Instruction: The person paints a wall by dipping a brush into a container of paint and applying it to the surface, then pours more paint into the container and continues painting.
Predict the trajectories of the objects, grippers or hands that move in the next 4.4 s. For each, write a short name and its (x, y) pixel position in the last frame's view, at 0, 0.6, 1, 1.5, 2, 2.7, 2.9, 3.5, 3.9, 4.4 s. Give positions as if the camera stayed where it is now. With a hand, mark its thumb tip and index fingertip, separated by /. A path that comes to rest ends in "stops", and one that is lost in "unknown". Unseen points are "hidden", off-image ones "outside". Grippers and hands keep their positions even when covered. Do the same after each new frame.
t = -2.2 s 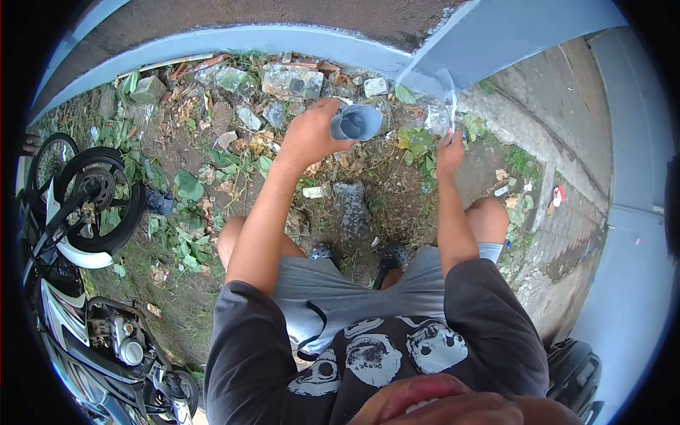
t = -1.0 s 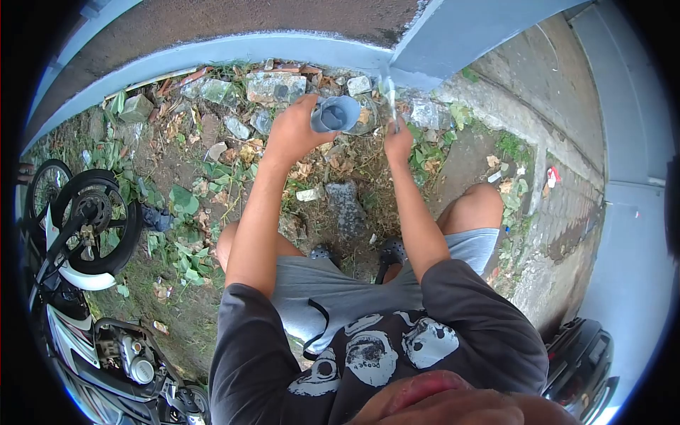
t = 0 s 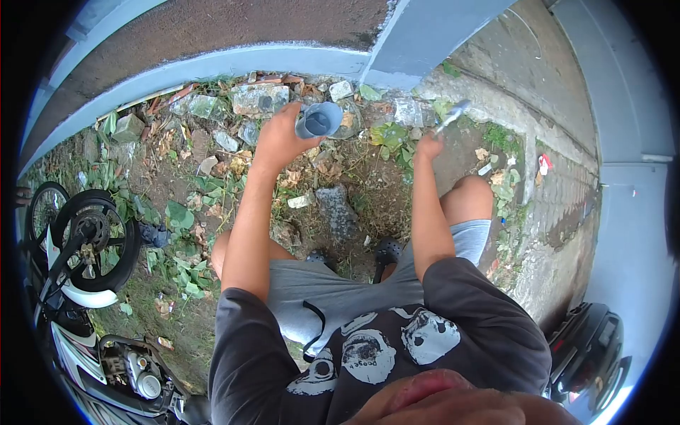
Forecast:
small plastic paint container: (319, 121) (324, 123) (330, 123) (329, 124) (326, 122) (321, 126) (319, 128) (331, 124) (336, 123) (344, 119)
paintbrush: (448, 119) (444, 130) (349, 95) (377, 97) (441, 108) (427, 107) (448, 116) (420, 116) (416, 110) (389, 105)
left hand: (318, 137)/(298, 104) (323, 140)/(303, 107) (329, 140)/(309, 104) (328, 143)/(309, 109) (326, 142)/(305, 106) (320, 148)/(300, 113) (321, 151)/(301, 120) (330, 148)/(313, 116) (334, 146)/(314, 118) (341, 144)/(322, 119)
right hand: (429, 129)/(433, 128) (426, 131)/(427, 128) (345, 117)/(350, 113) (382, 109)/(382, 105) (432, 121)/(436, 117) (424, 125)/(422, 125) (434, 124)/(433, 121) (424, 121)/(422, 120) (418, 123)/(417, 123) (395, 121)/(391, 117)

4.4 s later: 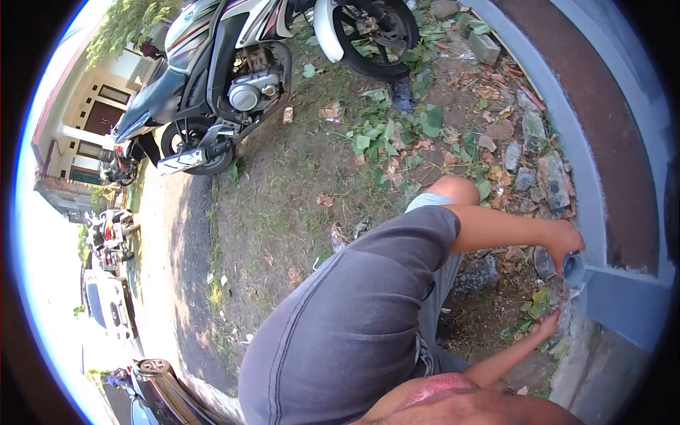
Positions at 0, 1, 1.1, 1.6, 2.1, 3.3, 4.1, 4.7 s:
small plastic paint container: (574, 270) (569, 267) (568, 268) (572, 267) (569, 261) (572, 264) (566, 254) (568, 257)
paintbrush: (568, 299) (555, 348) (567, 323) (554, 349) (613, 373) (585, 348) (613, 373) (606, 361)
left hand: (556, 274)/(570, 252) (559, 268)/(580, 248) (557, 270)/(576, 249) (561, 272)/(578, 251) (560, 265)/(576, 245) (562, 268)/(579, 247) (555, 259)/(573, 236) (557, 263)/(573, 240)
right hand: (557, 308)/(559, 303) (552, 340)/(553, 343) (557, 320)/(561, 323) (547, 340)/(548, 344) (590, 378)/(591, 371) (570, 352)/(568, 356) (590, 391)/(592, 395) (581, 383)/(585, 387)

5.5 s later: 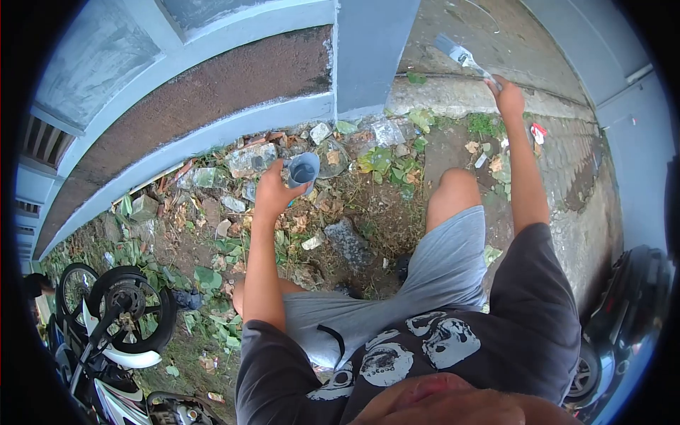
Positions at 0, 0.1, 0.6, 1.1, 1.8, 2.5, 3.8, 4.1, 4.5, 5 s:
paintbrush: (469, 62) (448, 70) (450, 71) (452, 68) (432, 72) (445, 81) (384, 141) (417, 94) (385, 130) (362, 128)
left hand: (307, 186)/(284, 165) (305, 185)/(283, 165) (307, 184)/(284, 160) (309, 181)/(286, 158) (314, 179)/(292, 155) (314, 179)/(291, 156) (316, 177)/(293, 154) (313, 180)/(290, 157) stops
right hand: (483, 81)/(491, 77) (475, 87)/(480, 78) (472, 89)/(480, 81) (472, 90)/(480, 82) (456, 92)/(464, 87) (458, 101)/(467, 100) (389, 158)/(395, 167) (410, 122)/(406, 131) (383, 151)/(375, 165) (370, 143)/(364, 159)

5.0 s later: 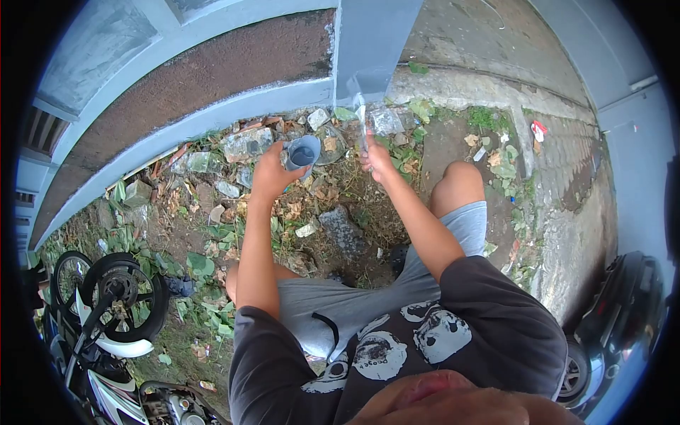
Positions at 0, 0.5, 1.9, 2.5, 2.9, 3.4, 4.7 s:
small plastic paint container: (302, 153) (303, 154) (307, 154) (305, 152) (309, 150) (307, 150) (342, 187)
paintbrush: (361, 115) (364, 113) (408, 92) (421, 91) (410, 87) (399, 96) (359, 129)
left hand: (306, 169)/(283, 143) (307, 169)/(285, 145) (310, 168)/(287, 141) (308, 167)/(284, 142) (313, 164)/(292, 140) (310, 165)/(288, 140) (339, 203)/(329, 176)
right hand: (369, 130)/(362, 146) (367, 123)/(361, 138) (430, 102)/(436, 94) (442, 111)/(448, 105) (430, 101)/(437, 94) (428, 119)/(422, 129) (378, 152)/(384, 146)

